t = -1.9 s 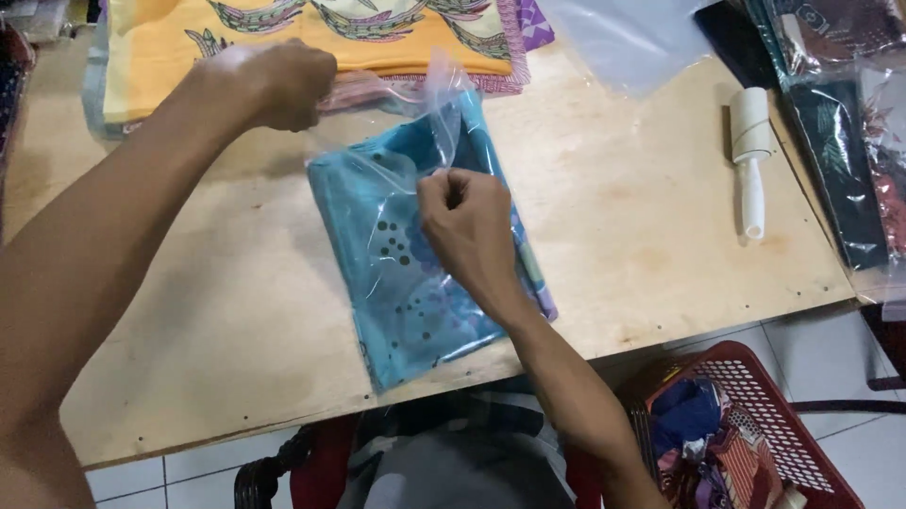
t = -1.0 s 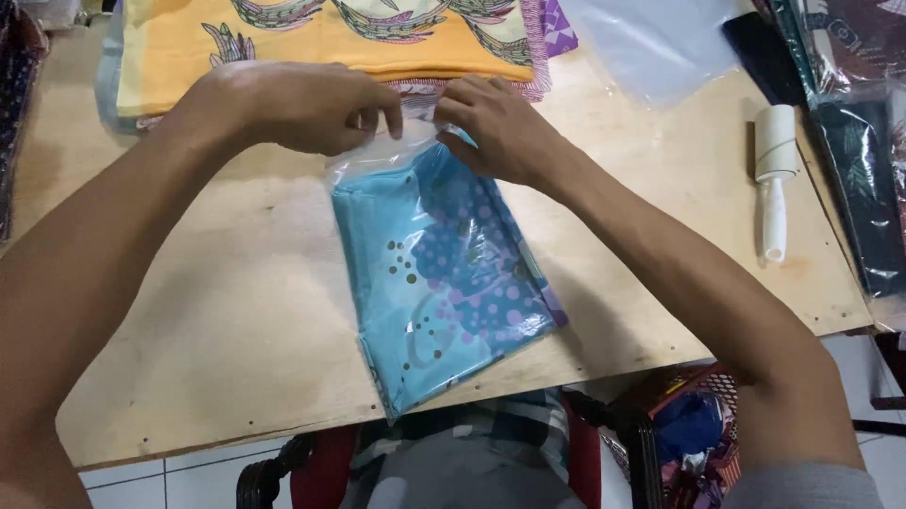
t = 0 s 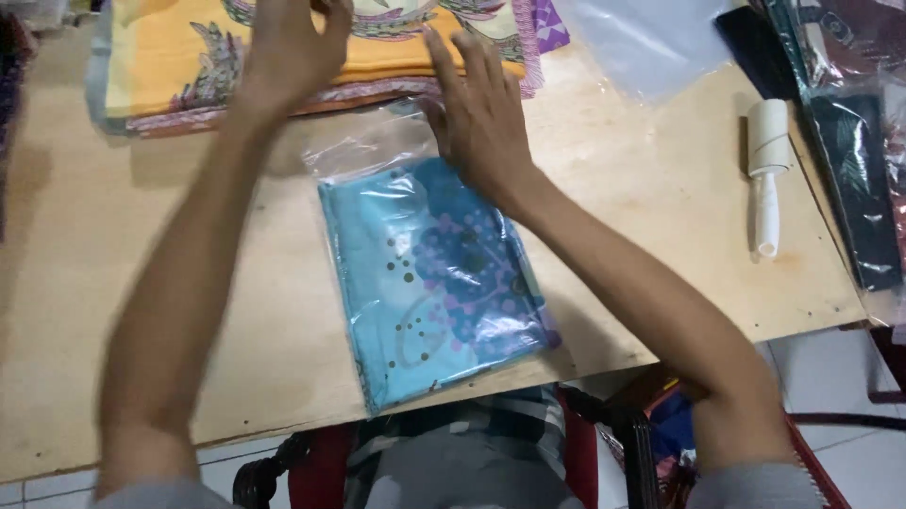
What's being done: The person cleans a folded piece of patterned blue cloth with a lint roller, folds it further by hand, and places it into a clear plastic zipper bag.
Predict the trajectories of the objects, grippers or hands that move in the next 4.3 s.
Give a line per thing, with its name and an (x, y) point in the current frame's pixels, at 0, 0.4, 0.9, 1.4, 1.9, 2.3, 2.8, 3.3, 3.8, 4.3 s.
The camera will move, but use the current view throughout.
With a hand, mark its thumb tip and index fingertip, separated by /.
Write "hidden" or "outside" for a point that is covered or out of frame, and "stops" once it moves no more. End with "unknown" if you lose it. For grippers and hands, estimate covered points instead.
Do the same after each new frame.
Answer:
right hand: (424, 106)/(423, 39) (412, 159)/(424, 106) (408, 144)/(417, 104) (418, 162)/(429, 117) (421, 168)/(429, 125) (435, 159)/(440, 124) (449, 253)/(453, 206) (439, 210)/(457, 172) (440, 155)/(453, 116) (438, 158)/(451, 122)

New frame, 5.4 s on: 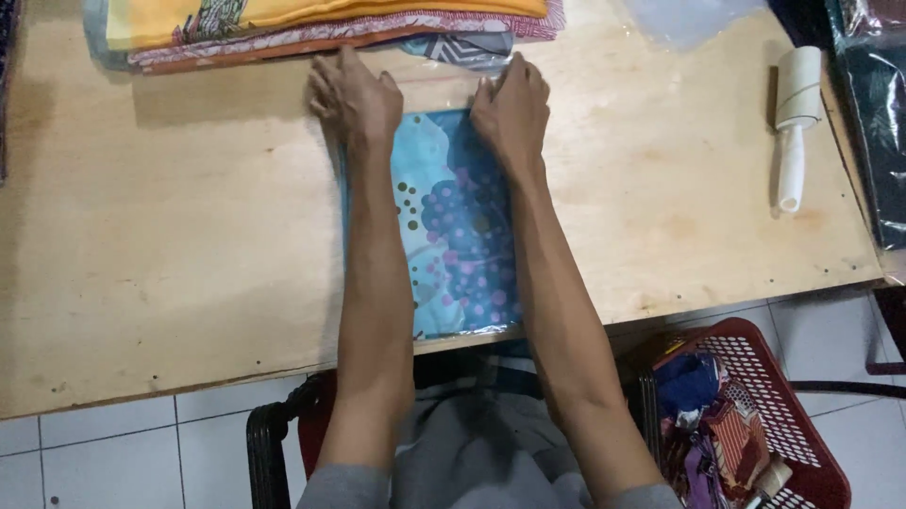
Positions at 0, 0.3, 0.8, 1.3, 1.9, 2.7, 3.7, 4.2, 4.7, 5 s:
left hand: (380, 75)/(349, 46) (370, 80)/(323, 61) (349, 80)/(340, 80) (338, 72)/(345, 78) (344, 72)/(355, 79) (370, 72)/(367, 73) (410, 64)/(409, 69) (410, 60)/(403, 73) (443, 63)/(437, 68) (448, 62)/(444, 67)
right hand: (487, 80)/(507, 61) (490, 66)/(518, 70) (510, 62)/(508, 72) (515, 58)/(518, 70) (505, 57)/(511, 71) (493, 55)/(491, 61) (488, 62)/(486, 59) (489, 58)/(488, 60) (489, 63)/(485, 57) (492, 59)/(488, 51)

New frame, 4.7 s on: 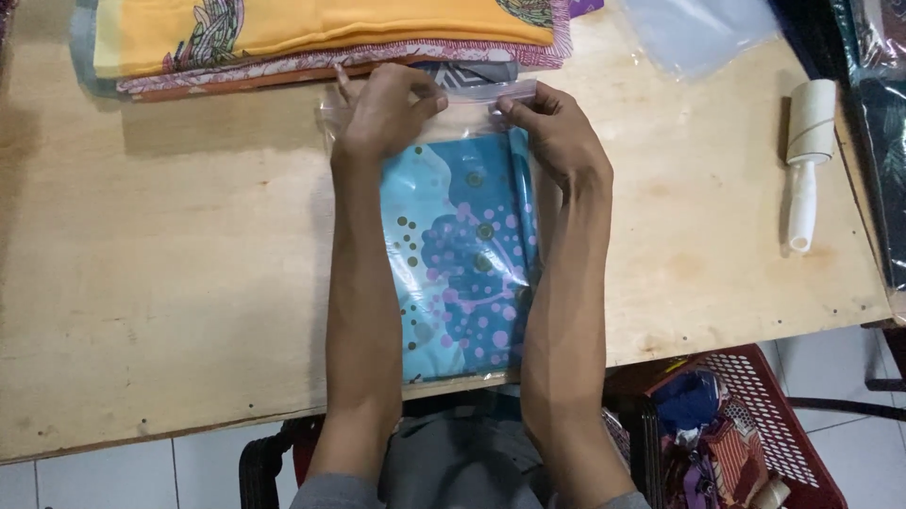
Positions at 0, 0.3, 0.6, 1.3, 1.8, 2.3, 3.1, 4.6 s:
left hand: (449, 98)/(443, 101) (454, 96)/(450, 100) (458, 88)/(452, 91) (474, 89)/(471, 93) (482, 92)/(473, 87) (487, 91)/(478, 91) (489, 86)/(482, 93) (416, 109)/(405, 106)
right hand: (498, 103)/(493, 94) (501, 98)/(496, 88) (502, 86)/(497, 73) (501, 89)/(496, 78) (493, 90)/(489, 86) (494, 91)/(489, 83) (499, 84)/(492, 79) (502, 83)/(501, 96)

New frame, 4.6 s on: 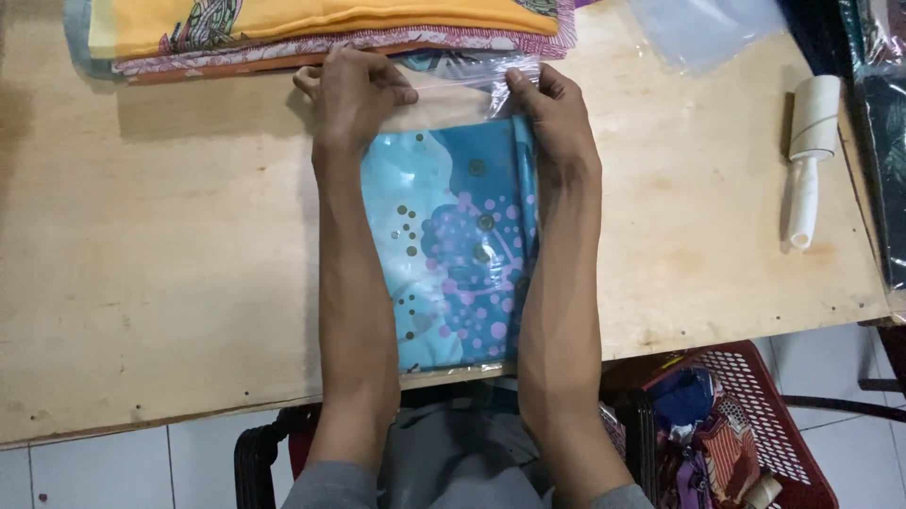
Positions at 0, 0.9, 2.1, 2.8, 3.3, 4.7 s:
clear zipper bag with folded blue patterned cloth: (437, 222) (437, 223) (442, 224) (442, 224) (442, 224) (446, 238)
left hand: (418, 97)/(408, 94) (385, 102)/(373, 100) (400, 14)/(398, 12) (444, 111)/(411, 65) (436, 109)/(414, 64) (373, 249)/(340, 225)
right hand: (507, 71)/(506, 84) (507, 70)/(515, 92) (509, 60)/(505, 56) (452, 119)/(470, 75) (455, 120)/(469, 75) (525, 247)/(543, 224)

